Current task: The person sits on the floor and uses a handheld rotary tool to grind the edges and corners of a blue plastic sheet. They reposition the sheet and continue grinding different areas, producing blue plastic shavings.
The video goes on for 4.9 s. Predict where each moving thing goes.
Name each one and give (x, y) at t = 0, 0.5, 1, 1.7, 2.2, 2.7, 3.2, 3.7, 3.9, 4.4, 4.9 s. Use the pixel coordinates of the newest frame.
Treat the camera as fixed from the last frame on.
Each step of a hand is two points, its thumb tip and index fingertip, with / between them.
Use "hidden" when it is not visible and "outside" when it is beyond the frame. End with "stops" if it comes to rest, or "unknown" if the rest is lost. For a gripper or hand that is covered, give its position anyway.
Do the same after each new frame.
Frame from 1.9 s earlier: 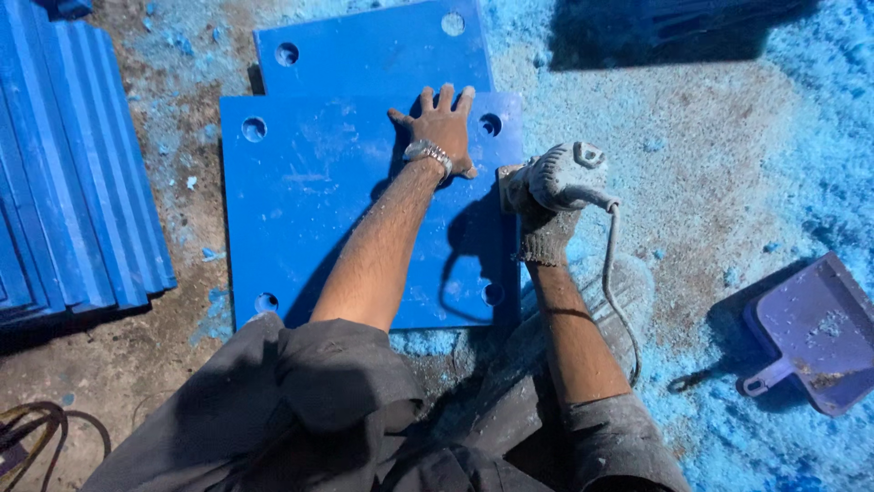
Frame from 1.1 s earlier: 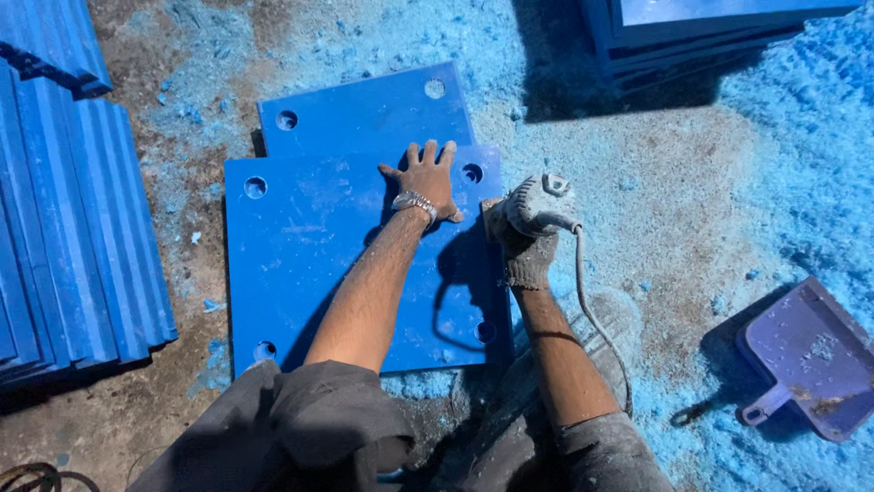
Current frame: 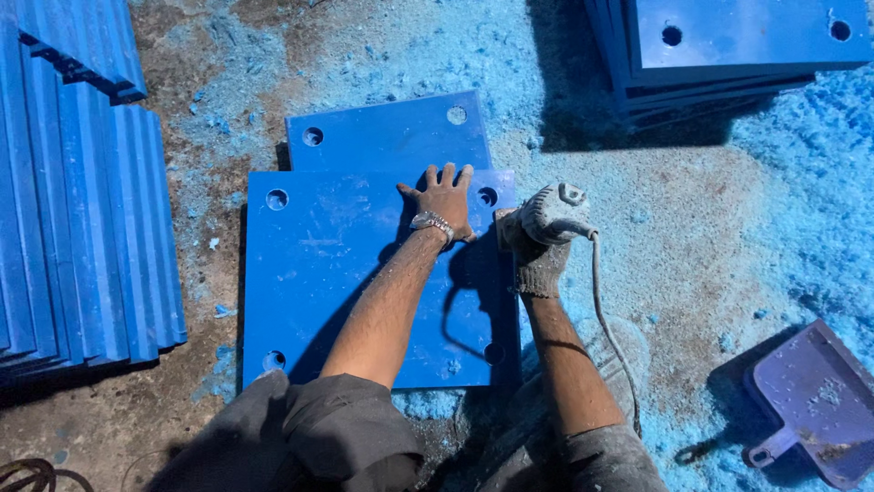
gray corded handheld rotary tool: (548, 217) (549, 210) (550, 202) (549, 187) (549, 179) (551, 172) (552, 163) (553, 155) (553, 150) (552, 143) (552, 137)
left hand: (474, 242)/(468, 168) (474, 237)/(469, 168) (470, 234)/(469, 167) (466, 231)/(468, 165) (465, 231)/(467, 163) (468, 232)/(466, 163) (466, 226)/(467, 162) (462, 217)/(468, 162) (468, 222)/(468, 163) (475, 231)/(469, 163) (477, 236)/(468, 165)
right hand: (515, 221)/(527, 214) (516, 212)/(530, 206) (518, 206)/(534, 198) (514, 193)/(535, 183) (512, 189)/(535, 178) (516, 182)/(539, 173) (516, 176)/(542, 165) (515, 169)/(539, 157) (517, 162)/(540, 152) (513, 159)/(539, 149) (515, 153)/(537, 144)

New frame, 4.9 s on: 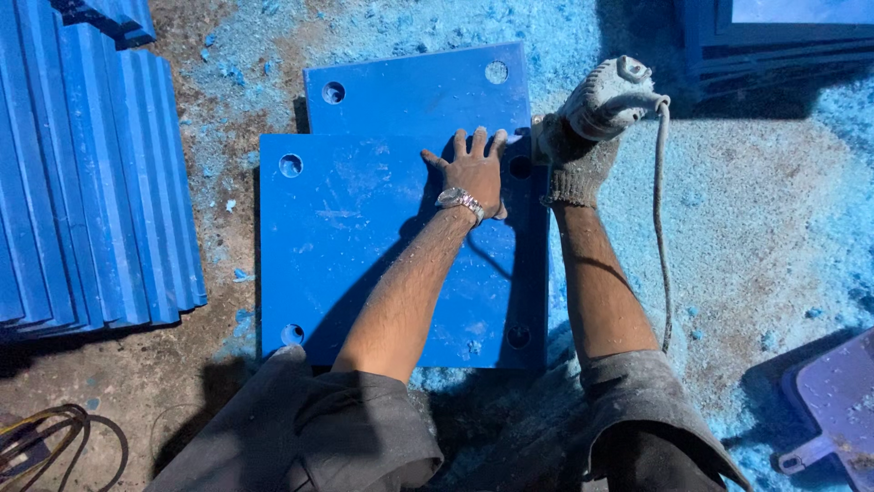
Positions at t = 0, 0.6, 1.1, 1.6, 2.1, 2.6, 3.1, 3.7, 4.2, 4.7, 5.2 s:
blue plastic sheet with four corner holes: (404, 250) (405, 250) (407, 254) (396, 249) (418, 244) (420, 192) (419, 217) (422, 214) (422, 213) (420, 208) (415, 201)
gray corded handheld rotary tool: (601, 105) (603, 100) (603, 101) (675, 212) (691, 311) (655, 336) (586, 334) (568, 331) (570, 331) (572, 325) (571, 317)
left hand: (505, 215)/(501, 134) (506, 218)/(502, 137) (508, 218)/(500, 137) (548, 237)/(519, 178) (555, 311)/(567, 244) (477, 342)/(526, 291) (477, 361)/(510, 313) (482, 350)/(519, 319) (486, 324)/(526, 316) (484, 329)/(531, 310) (483, 325)/(531, 305)
right hand: (556, 121)/(582, 112) (558, 114)/(579, 108) (557, 116)/(576, 108) (650, 217)/(688, 184) (679, 308)/(710, 272) (636, 337)/(656, 316) (588, 336)/(588, 330) (553, 342)/(563, 326) (551, 333)/(558, 317) (555, 326)/(557, 311) (553, 323)/(560, 309)

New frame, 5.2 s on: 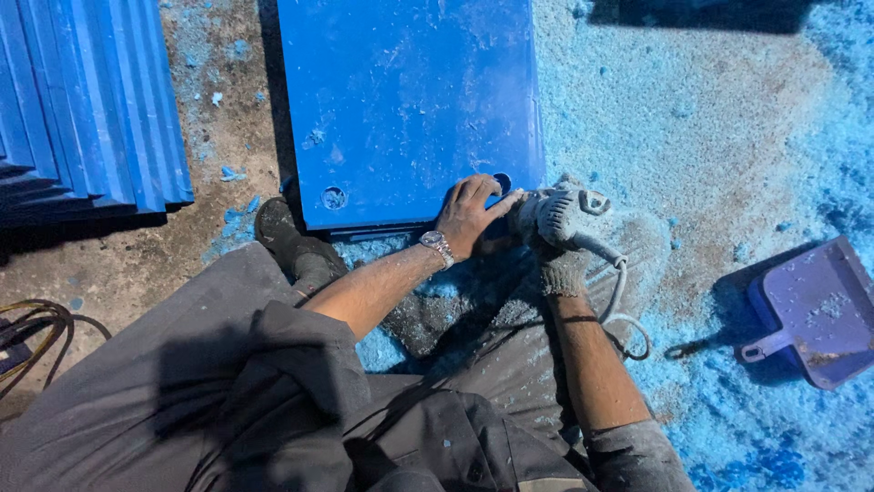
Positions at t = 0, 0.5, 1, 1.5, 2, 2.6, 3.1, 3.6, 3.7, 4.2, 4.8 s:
gray corded handheld rotary tool: (559, 215) (562, 214) (558, 215) (556, 205) (554, 197) (556, 188) (556, 182) (557, 175) (557, 175) (561, 167) (560, 158)
left hand: (474, 220)/(521, 193) (472, 212)/(501, 189) (474, 223)/(496, 201) (492, 229)/(497, 198) (486, 231)/(496, 195) (499, 250)/(481, 173) (489, 248)/(488, 195) (484, 251)/(491, 210) (485, 249)/(493, 210) (486, 244)/(496, 208) (498, 249)/(499, 209)
right hand: (541, 220)/(548, 208) (537, 221)/(546, 214) (538, 219)/(544, 210) (524, 215)/(537, 203) (525, 211)/(537, 196) (524, 197)/(536, 188) (525, 188)/(537, 178) (524, 177)/(539, 174) (523, 175)/(537, 174) (522, 170)/(534, 164) (525, 163)/(539, 152)

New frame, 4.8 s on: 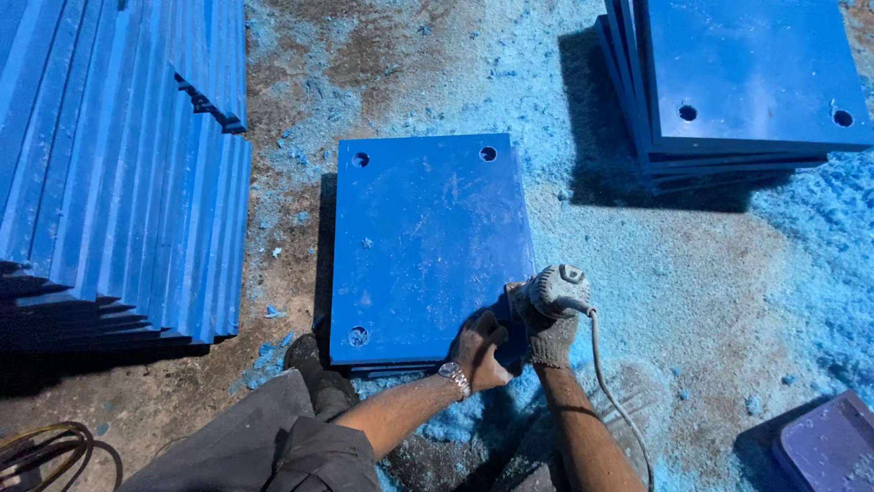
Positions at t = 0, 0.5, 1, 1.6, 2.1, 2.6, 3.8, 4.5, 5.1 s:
gray corded handheld rotary tool: (552, 294) (553, 287) (551, 281) (552, 274) (551, 267) (550, 262) (549, 247) (546, 241) (544, 237)
left hand: (508, 376)/(506, 339) (511, 376)/(504, 342) (509, 375)/(498, 350) (510, 374)/(498, 349) (504, 373)/(490, 354) (504, 373)/(494, 355) stops
right hand: (523, 298)/(534, 290) (521, 291)/(531, 291) (520, 286)/(532, 283) (521, 280)/(532, 281) (521, 274)/(531, 276) (522, 268)/(532, 269) (524, 251)/(534, 253) (519, 247)/(530, 251) (519, 241)/(530, 246)

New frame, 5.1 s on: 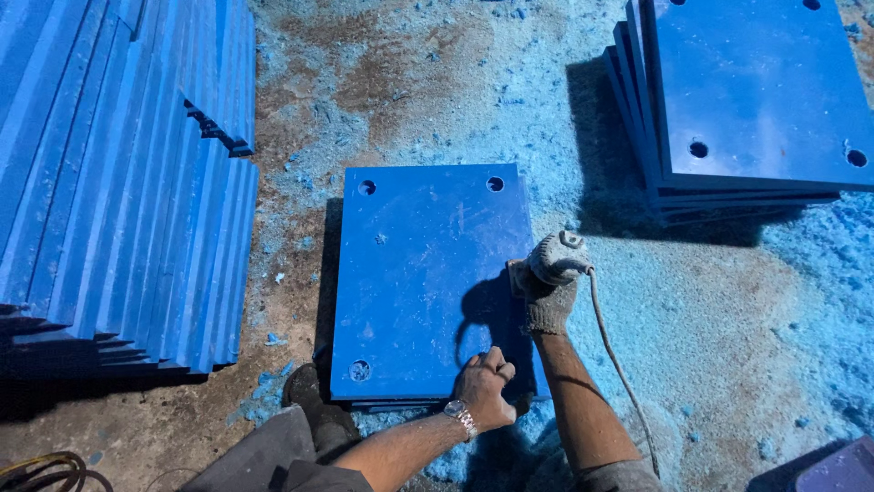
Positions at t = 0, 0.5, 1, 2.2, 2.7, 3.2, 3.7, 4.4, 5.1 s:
blue plastic sheet with four corner holes: (433, 276) (433, 277) (433, 276) (433, 282) (433, 284) (433, 280) (434, 283) (439, 308) (439, 317)
gray corded handheld rotary tool: (552, 262) (552, 257) (553, 250) (550, 239) (550, 235) (550, 227) (549, 226) (566, 280) (564, 281)
left hand: (503, 409)/(504, 384) (501, 408)/(504, 381) (502, 405)/(507, 380) (495, 406)/(506, 380) (493, 406)/(506, 383) (494, 403)/(505, 383) (498, 406)/(509, 383) (525, 446)/(507, 427) (483, 279)/(473, 213)
right hand: (526, 266)/(537, 271) (529, 260)/(537, 262) (528, 255)/(536, 256) (526, 244)/(534, 244) (518, 239)/(535, 236) (526, 230)/(535, 232) (524, 233)/(532, 230) (534, 284)/(543, 278) (538, 285)/(546, 280)

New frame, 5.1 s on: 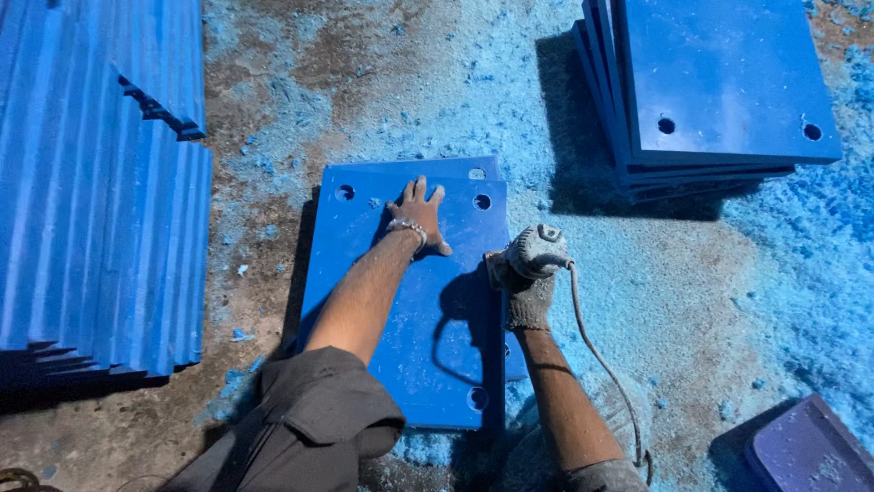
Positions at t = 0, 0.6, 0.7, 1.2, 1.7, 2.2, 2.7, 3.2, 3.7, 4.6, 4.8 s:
blue plastic sheet with four corner holes: (406, 295) (405, 290) (406, 290) (407, 292) (408, 288) (408, 285) (409, 280) (411, 280) (411, 278) (413, 288) (412, 290)
gray corded handheld rotary tool: (531, 256) (533, 255) (534, 254) (533, 248) (533, 241) (534, 233) (538, 224) (541, 218) (541, 211) (540, 205) (540, 202)
left hand: (451, 256)/(440, 186) (449, 245)/(443, 174) stops
right hand: (505, 260)/(514, 255) (505, 257)/(512, 255) (506, 256)/(513, 254) (505, 254)/(514, 252) (507, 245)/(514, 241) (504, 235)/(515, 239) (507, 227)/(520, 227) (509, 222)/(523, 220) (508, 219)/(520, 218) (503, 212)/(516, 210) (504, 210)/(517, 208)

